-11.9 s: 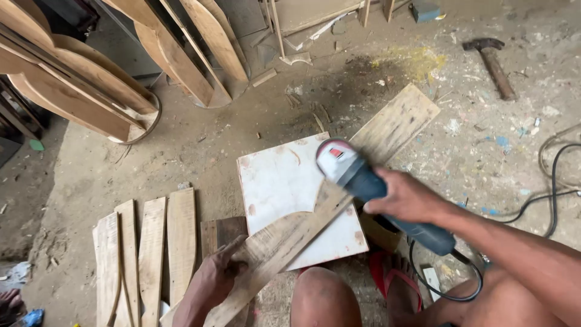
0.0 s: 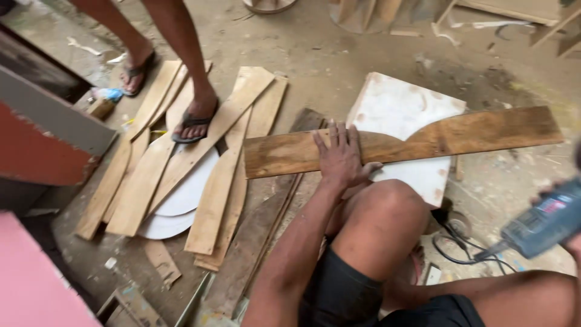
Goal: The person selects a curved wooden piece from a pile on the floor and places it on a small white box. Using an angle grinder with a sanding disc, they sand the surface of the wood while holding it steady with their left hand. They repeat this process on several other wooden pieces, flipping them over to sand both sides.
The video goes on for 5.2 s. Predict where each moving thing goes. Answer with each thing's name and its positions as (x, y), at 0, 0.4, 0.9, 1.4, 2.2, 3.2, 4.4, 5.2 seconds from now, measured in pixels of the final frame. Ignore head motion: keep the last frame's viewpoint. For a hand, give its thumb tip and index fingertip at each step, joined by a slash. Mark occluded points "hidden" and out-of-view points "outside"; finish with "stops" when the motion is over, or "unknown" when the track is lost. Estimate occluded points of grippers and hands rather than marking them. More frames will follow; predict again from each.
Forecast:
blue angle grinder: (545, 221) (500, 181) (482, 183) (451, 192) (463, 185) (458, 190) (515, 173) (515, 176)
brown curved wooden plank: (404, 148) (408, 154) (412, 158) stops
left hand: (379, 167)/(350, 127) (394, 168)/(367, 129) (396, 171)/(367, 132) (395, 169)/(369, 133) (395, 168)/(370, 134) stops
right hand: (576, 180)/(556, 180) (495, 169)/(499, 169) (471, 168)/(474, 169) (436, 178)/(446, 174) (439, 177)/(454, 170) (434, 184)/(449, 177) (501, 161)/(510, 160) (500, 163)/(511, 163)

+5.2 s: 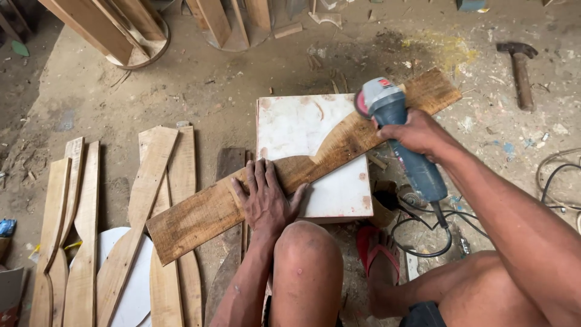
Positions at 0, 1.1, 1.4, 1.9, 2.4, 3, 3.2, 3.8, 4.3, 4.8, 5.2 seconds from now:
blue angle grinder: (402, 139) (475, 96) (469, 97) (442, 114) (392, 137) (458, 101) (466, 99) (412, 141) (368, 183) (434, 137) (406, 149)
right hand: (384, 134)/(395, 128) (460, 85)/(476, 89) (453, 87)/(465, 90) (424, 109)/(431, 103) (375, 134)/(386, 126) (442, 95)/(449, 95) (448, 92)/(460, 92) (395, 136)/(409, 127) (343, 189)/(360, 170) (416, 135)/(430, 128) (388, 147)/(398, 137)

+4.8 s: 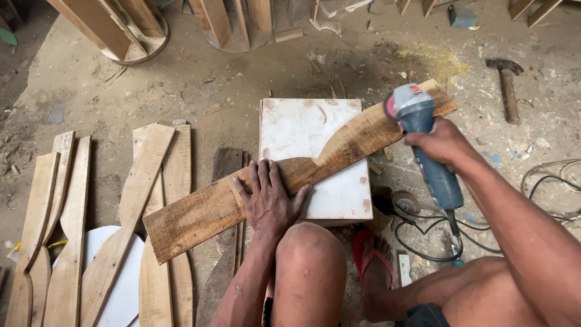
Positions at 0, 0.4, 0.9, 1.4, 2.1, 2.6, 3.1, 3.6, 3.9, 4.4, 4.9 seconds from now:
blue angle grinder: (427, 145) (400, 156) (409, 164) (371, 199) (388, 195) (399, 192) (375, 207) (438, 175) (460, 156) (494, 134) (491, 137)
left hand: (306, 188)/(272, 165) (305, 187)/(271, 165) (306, 186)/(272, 164) (307, 188)/(273, 165) (307, 188)/(273, 165) (306, 188)/(272, 165) (306, 186)/(274, 164) (309, 188)/(274, 164) (309, 187)/(274, 165) (310, 189)/(288, 161) (310, 189)/(288, 162)
right hand: (410, 142)/(422, 137) (383, 153)/(393, 144) (390, 158)/(403, 152) (350, 196)/(363, 183) (368, 192)/(381, 178) (374, 190)/(393, 179) (350, 207)/(370, 193) (415, 169)/(436, 160) (445, 149)/(462, 146) (478, 125)/(486, 130) (476, 127)/(481, 130)

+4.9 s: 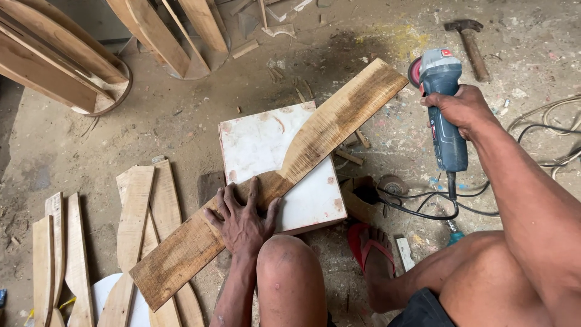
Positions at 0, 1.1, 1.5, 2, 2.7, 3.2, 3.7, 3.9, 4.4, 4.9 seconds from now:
blue angle grinder: (445, 109) (406, 129) (370, 165) (417, 133) (399, 153) (350, 185) (362, 159) (353, 169) (345, 174) (346, 184)
right hand: (427, 103)/(434, 104) (392, 129)/(406, 119) (344, 172)/(363, 152) (391, 134)/(408, 123) (373, 156)/(393, 138) (322, 194)/(340, 173) (333, 167)/(354, 147) (327, 175)/(345, 156) (317, 184)/(337, 165) (319, 190)/(341, 172)

